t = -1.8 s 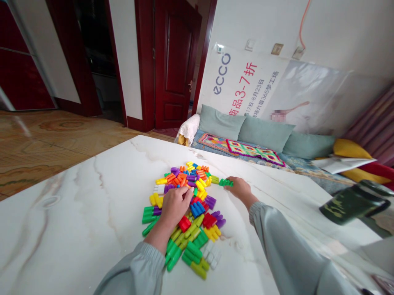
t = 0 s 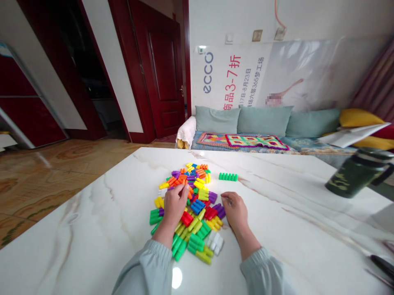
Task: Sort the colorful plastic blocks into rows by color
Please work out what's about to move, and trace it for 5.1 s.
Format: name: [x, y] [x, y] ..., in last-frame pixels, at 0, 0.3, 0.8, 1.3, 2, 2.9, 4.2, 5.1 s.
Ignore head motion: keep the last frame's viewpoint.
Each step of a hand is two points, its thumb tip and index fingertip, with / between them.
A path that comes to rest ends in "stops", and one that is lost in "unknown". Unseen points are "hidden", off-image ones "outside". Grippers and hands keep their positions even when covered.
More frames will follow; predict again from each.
purple plastic block: [219, 211] [219, 211] [219, 211] [219, 211] hidden [220, 209] [235, 193] [225, 180]
orange plastic block: hidden hidden hidden [177, 181] [192, 185] [190, 189] stops
left hand: [188, 186]/[188, 195] [194, 196]/[199, 188] [189, 195]/[195, 191] [180, 181]/[177, 175] [194, 189]/[190, 181] [189, 191]/[195, 189] stops
right hand: [226, 199]/[221, 197] [225, 199]/[220, 198] [224, 200]/[219, 199] [224, 199]/[220, 199] [215, 197]/[213, 195] [227, 213]/[218, 200] [234, 191]/[236, 186] [227, 181]/[228, 179]

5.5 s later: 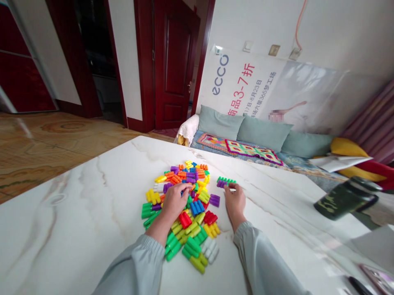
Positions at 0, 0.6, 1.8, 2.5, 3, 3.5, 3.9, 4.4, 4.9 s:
purple plastic block: [214, 200] [217, 206] [224, 199] [236, 188] [231, 186] stops
right hand: [226, 186]/[227, 186] [218, 204]/[217, 200] [226, 201]/[224, 195] [239, 191]/[238, 187] [236, 189]/[235, 185] [236, 188]/[235, 186] [235, 188]/[235, 186] [240, 187]/[240, 187] [239, 188]/[240, 188]

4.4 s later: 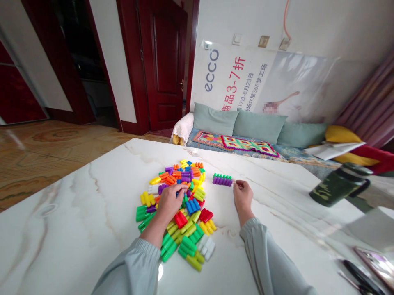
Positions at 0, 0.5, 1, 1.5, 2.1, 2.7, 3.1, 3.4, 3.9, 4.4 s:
orange plastic block: [186, 185] [185, 183] hidden hidden hidden hidden hidden [176, 184] [167, 195] hidden
orange plastic block: hidden [196, 169] [196, 169] [196, 169] [196, 169] [202, 169] [194, 161] [179, 178] [173, 190] hidden
left hand: [184, 189]/[188, 187] [183, 190]/[188, 189] [185, 193]/[191, 193] [186, 194]/[192, 195] [172, 169]/[177, 167] [199, 177]/[203, 170] [197, 167]/[197, 162] [179, 177]/[181, 177] [177, 195]/[178, 189] [176, 204]/[184, 192]
right hand: [235, 182]/[236, 182] [235, 183]/[236, 183] [234, 188]/[234, 182] [234, 211]/[238, 200] [233, 212]/[238, 200] [233, 211]/[236, 200] [233, 211]/[237, 200] [233, 211]/[238, 200] [233, 210]/[238, 200] [204, 212]/[197, 195]

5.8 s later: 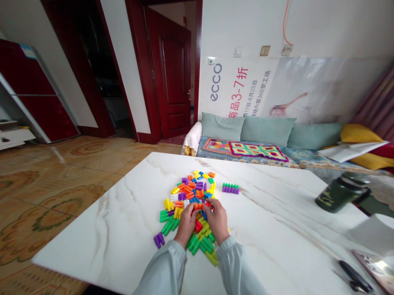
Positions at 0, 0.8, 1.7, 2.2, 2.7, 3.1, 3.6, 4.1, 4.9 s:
orange plastic block: [198, 206] [229, 194] stops
orange plastic block: hidden hidden hidden [203, 204] [224, 199] [236, 197] [235, 195] stops
left hand: [197, 209]/[199, 205] [199, 210]/[200, 204] [191, 208]/[193, 198] [198, 210]/[198, 203] [201, 211]/[203, 212] [201, 211]/[203, 209] [201, 211]/[202, 210] [200, 211]/[203, 211] [184, 187]/[186, 178]
right hand: [206, 205]/[205, 199] [231, 194]/[230, 193] [201, 213]/[196, 208] [206, 203]/[206, 204] [224, 202]/[225, 200] [240, 199]/[238, 195] [239, 196]/[238, 193] [227, 208]/[230, 214] [225, 209]/[227, 214]

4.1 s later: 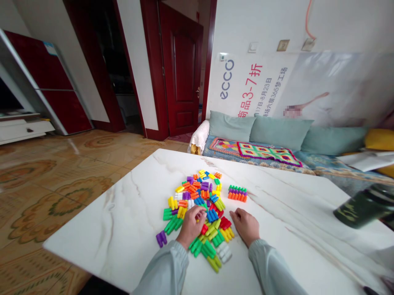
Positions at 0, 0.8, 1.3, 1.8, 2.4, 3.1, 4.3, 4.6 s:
red plastic block: hidden hidden hidden hidden hidden hidden [218, 209] [199, 201]
left hand: [205, 213]/[208, 213] [189, 186]/[192, 178] [195, 184]/[196, 177] [192, 182]/[196, 179] [196, 178]/[195, 178] [198, 199]/[200, 191] [213, 212]/[219, 204] [200, 203]/[197, 194]
right hand: [233, 212]/[236, 219] [231, 213]/[232, 218] [232, 213]/[232, 219] [232, 213]/[232, 220] [232, 213]/[233, 219] [231, 213]/[233, 219] [232, 213]/[232, 211] [229, 213]/[226, 204]

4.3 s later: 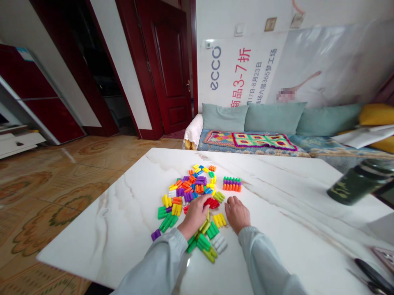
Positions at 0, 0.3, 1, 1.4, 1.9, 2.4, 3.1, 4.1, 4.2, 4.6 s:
red plastic block: [211, 202] [193, 195] [193, 195] [194, 191] [194, 191] [194, 191] [194, 191] [194, 193] [194, 194] [209, 203]
red plastic block: [196, 222] [196, 222] [196, 222] [196, 222] [196, 224] [191, 223] [182, 222] stops
left hand: [207, 205]/[212, 197] [193, 197]/[190, 189] [192, 200]/[189, 190] [190, 203]/[192, 198] [203, 221]/[206, 219] [198, 215]/[203, 213] [191, 192]/[194, 191] [193, 189]/[196, 185] [192, 190]/[196, 189] [212, 205]/[213, 196]
right hand: [227, 203]/[227, 202] [224, 204]/[220, 195] [221, 206]/[220, 200] [221, 206]/[220, 200] [221, 206]/[221, 200] [221, 206]/[220, 200] [221, 206]/[221, 200] [221, 206]/[220, 201] [221, 206]/[220, 200] [220, 209]/[219, 196]

